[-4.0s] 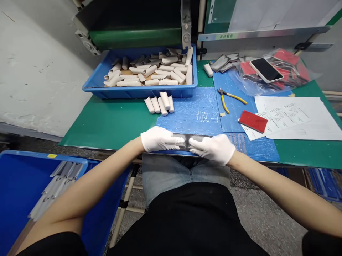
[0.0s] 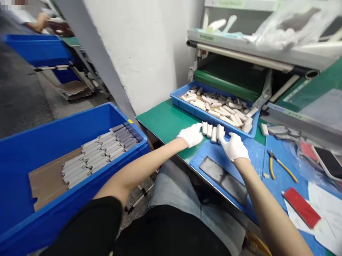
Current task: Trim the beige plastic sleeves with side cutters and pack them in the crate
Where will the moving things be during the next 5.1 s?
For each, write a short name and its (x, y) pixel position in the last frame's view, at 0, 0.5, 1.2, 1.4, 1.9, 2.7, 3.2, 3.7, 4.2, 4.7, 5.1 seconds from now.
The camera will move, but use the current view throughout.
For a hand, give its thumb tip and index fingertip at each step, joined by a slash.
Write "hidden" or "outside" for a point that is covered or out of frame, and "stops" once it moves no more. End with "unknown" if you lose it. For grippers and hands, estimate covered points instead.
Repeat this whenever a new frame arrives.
beige plastic sleeve: (205, 129) (212, 130) (193, 126) (200, 147) (213, 168) (206, 164) (203, 153) (210, 165) (209, 165) (208, 166) (215, 181)
beige plastic sleeve: (220, 132) (231, 152) (250, 187) (249, 192) (234, 185) (241, 191) (258, 193) (234, 183) (235, 184) (236, 189) (239, 201)
left hand: (202, 137)/(204, 130) (207, 128)/(210, 128) (198, 128)/(195, 126) (208, 152)/(204, 148) (218, 174)/(217, 167) (210, 174)/(210, 168) (205, 159)/(207, 150) (216, 171)/(211, 163) (215, 174)/(215, 167) (213, 176)/(212, 168) (221, 192)/(222, 175)

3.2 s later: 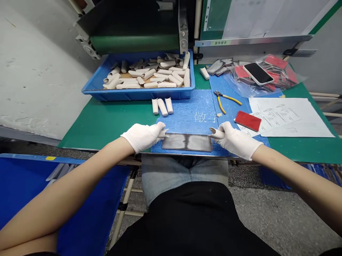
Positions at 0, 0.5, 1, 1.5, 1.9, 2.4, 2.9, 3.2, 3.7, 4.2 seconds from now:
beige plastic sleeve: (159, 133) (171, 139) (171, 141) (169, 142) (176, 152) (162, 140) (176, 140) (179, 142) (178, 142) (175, 142)
beige plastic sleeve: (217, 133) (198, 139) (199, 139) (201, 143) (202, 153) (212, 143) (194, 142) stops
left hand: (162, 138)/(161, 128) (176, 142)/(170, 138) (176, 145)/(176, 138) (175, 148)/(174, 140) (180, 159)/(179, 142) (167, 143)/(161, 137) (175, 146)/(172, 137) (175, 150)/(176, 139) (174, 151)/(174, 139) (172, 150)/(171, 139)
right hand: (214, 138)/(218, 132) (195, 140)/(196, 132) (195, 143)/(199, 142) (198, 148)/(202, 145) (198, 160)/(197, 141) (207, 148)/(214, 142) (197, 144)/(199, 135) (195, 148)/(195, 138) stops

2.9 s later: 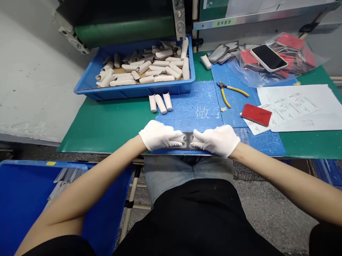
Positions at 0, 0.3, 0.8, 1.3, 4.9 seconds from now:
left hand: (176, 146)/(172, 136) (176, 150)/(177, 137) (175, 151)/(175, 138) (173, 150)/(172, 137) (83, 212)/(93, 191)
right hand: (200, 143)/(201, 132) (198, 148)/(198, 136) (198, 148)/(200, 137) (196, 147)/(199, 135) (84, 206)/(101, 192)

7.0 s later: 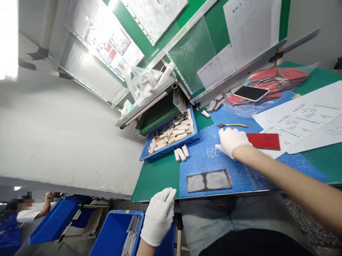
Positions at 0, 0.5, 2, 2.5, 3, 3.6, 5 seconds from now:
yellow-handled side cutters: (229, 127) (226, 129) (206, 146) (207, 147) (207, 145) (202, 151) (219, 132)
bunch of three beige plastic sleeves: hidden hidden (186, 147) (186, 147) (191, 149) (185, 145) (200, 153)
left hand: (169, 203)/(177, 190) (175, 141)/(176, 130) (189, 144)/(184, 143) (190, 143)/(185, 144) (197, 147)/(192, 148) (188, 142)/(183, 141) (209, 160)/(201, 148)
right hand: (216, 146)/(223, 135) (230, 133)/(230, 129) (212, 142)/(200, 133) (212, 143)/(202, 136) (209, 140)/(202, 133) (208, 151)/(200, 139) (196, 145)/(194, 149)

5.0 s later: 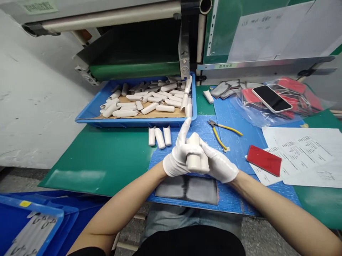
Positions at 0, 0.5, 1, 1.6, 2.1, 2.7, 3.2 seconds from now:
bunch of three beige plastic sleeves: (196, 154) (204, 140) (202, 145) (202, 142) (213, 151) (214, 156) (215, 151)
left hand: (204, 166)/(200, 146) (201, 147)/(195, 128) (204, 148)/(202, 135) (203, 149)/(198, 138) (200, 155)/(202, 144) (202, 158)/(204, 146) (201, 154)/(202, 145)
right hand: (199, 143)/(187, 142) (201, 141)/(205, 129) unknown

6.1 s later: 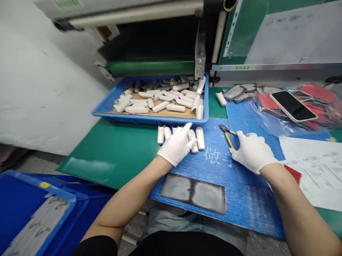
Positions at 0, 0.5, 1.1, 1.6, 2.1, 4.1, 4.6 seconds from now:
yellow-handled side cutters: (230, 135) (234, 127) (233, 129) (232, 130) (231, 130) (239, 124) (221, 138)
bunch of four beige plastic sleeves: hidden hidden (153, 98) hidden hidden hidden (198, 143)
left hand: (193, 139)/(190, 123) (165, 109)/(161, 102) (159, 104)/(155, 98) unknown
right hand: (230, 147)/(239, 136) (238, 136)/(236, 135) (236, 137)/(235, 136) (235, 138)/(234, 136) (235, 138)/(234, 137) (239, 134)/(240, 116) (227, 145)/(223, 123)

